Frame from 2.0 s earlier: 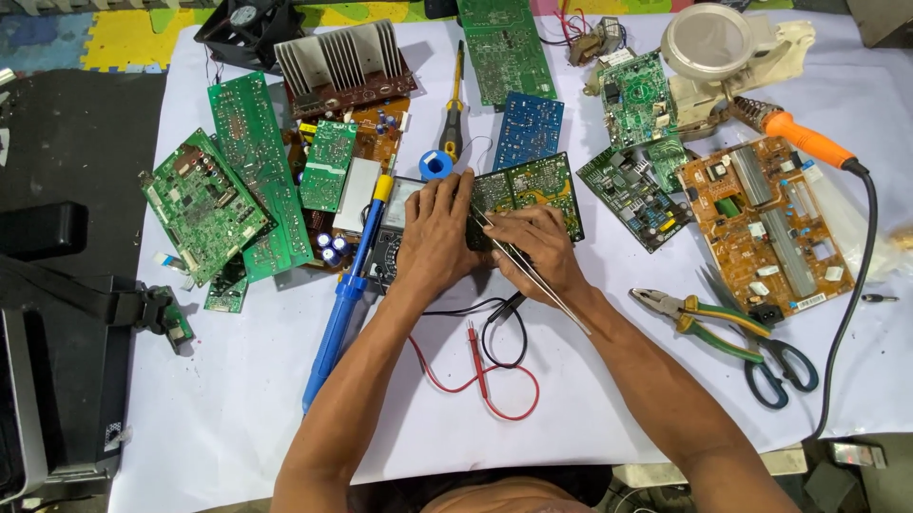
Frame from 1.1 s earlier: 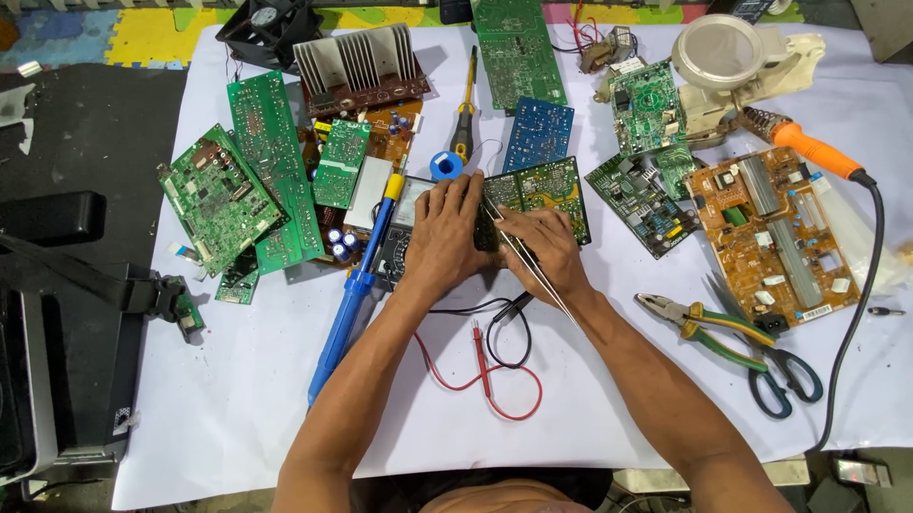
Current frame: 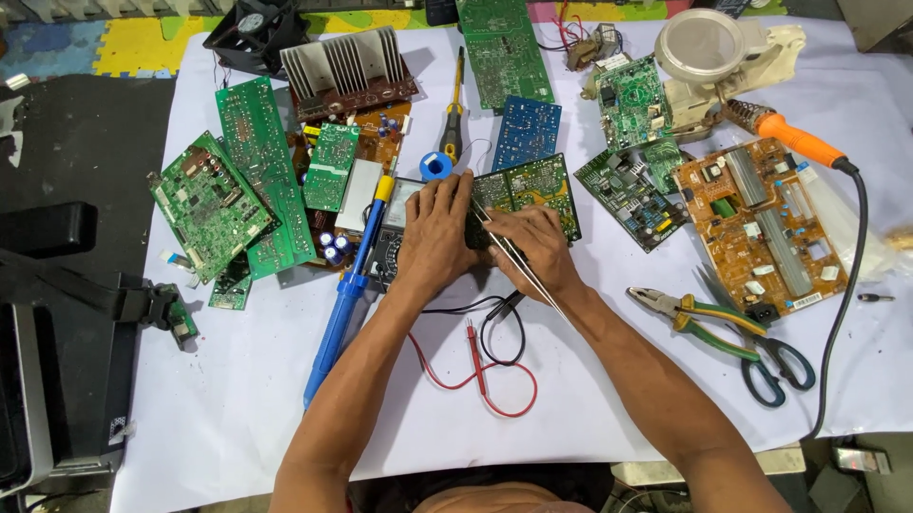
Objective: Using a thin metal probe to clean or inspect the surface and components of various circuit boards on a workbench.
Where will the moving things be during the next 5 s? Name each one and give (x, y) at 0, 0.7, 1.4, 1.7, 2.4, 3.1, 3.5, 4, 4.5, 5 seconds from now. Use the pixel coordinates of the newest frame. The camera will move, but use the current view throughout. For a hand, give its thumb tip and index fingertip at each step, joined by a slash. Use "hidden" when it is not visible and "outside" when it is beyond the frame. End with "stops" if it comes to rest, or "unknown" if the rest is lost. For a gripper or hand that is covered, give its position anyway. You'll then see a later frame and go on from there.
long metal tweezers: (521, 262) (528, 275) (530, 270) (520, 256) (534, 265) (537, 269) (531, 272) (522, 272) (538, 273) (537, 274)

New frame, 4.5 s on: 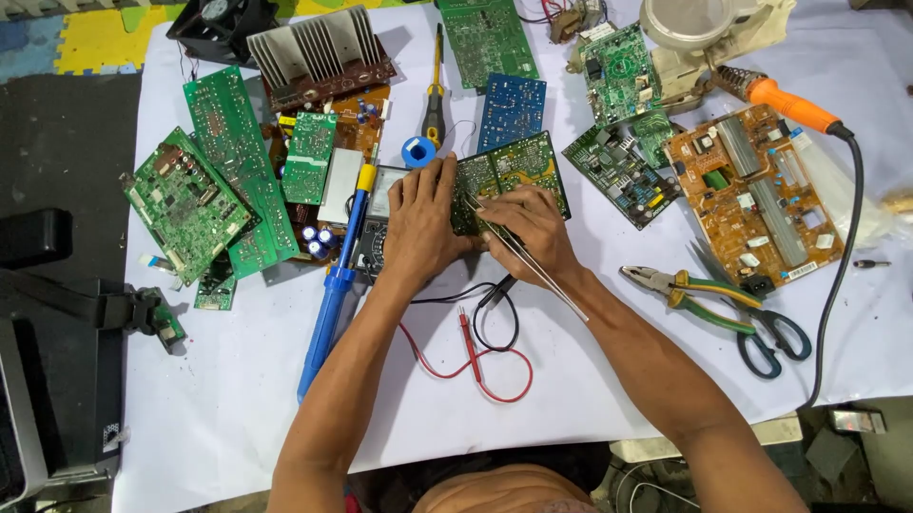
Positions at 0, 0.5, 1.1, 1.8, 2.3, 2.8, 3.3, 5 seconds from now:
long metal tweezers: (529, 259) (528, 260) (528, 256) (531, 252) (524, 249) (522, 247) (512, 246) (516, 258)
right hand: (483, 231)/(479, 215) (484, 233)/(479, 217) (491, 221)/(482, 208) (491, 216)/(485, 200) (483, 218)/(477, 199) (480, 215)/(478, 194) (473, 224)/(469, 201) (465, 231)/(461, 210)

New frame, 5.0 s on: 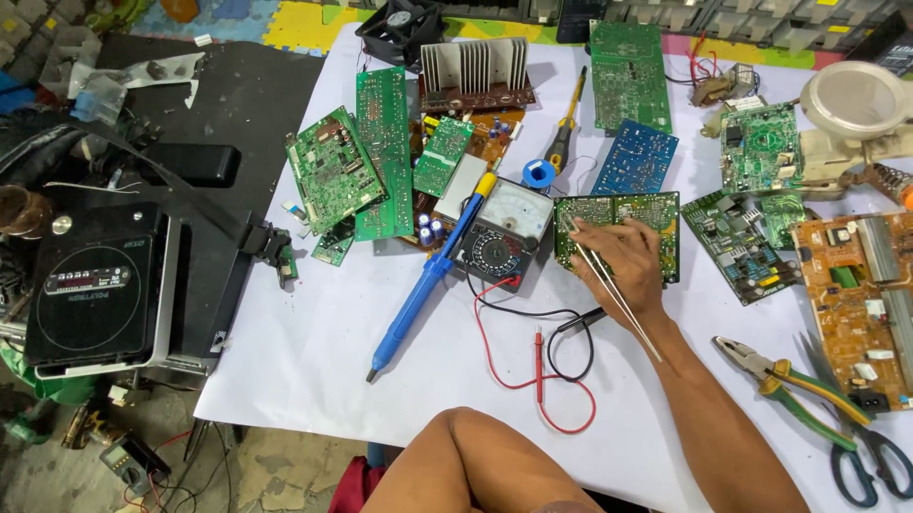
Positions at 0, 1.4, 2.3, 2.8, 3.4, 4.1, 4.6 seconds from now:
long metal tweezers: (615, 292) (610, 282) (626, 285) (633, 290) (638, 286) (638, 285) (646, 283)
right hand: (571, 253)/(573, 234) (576, 251)/(582, 228) (589, 246)/(588, 228) (594, 251)/(591, 236) (601, 247)/(597, 233) (603, 246)/(602, 230) (613, 239)/(615, 223)

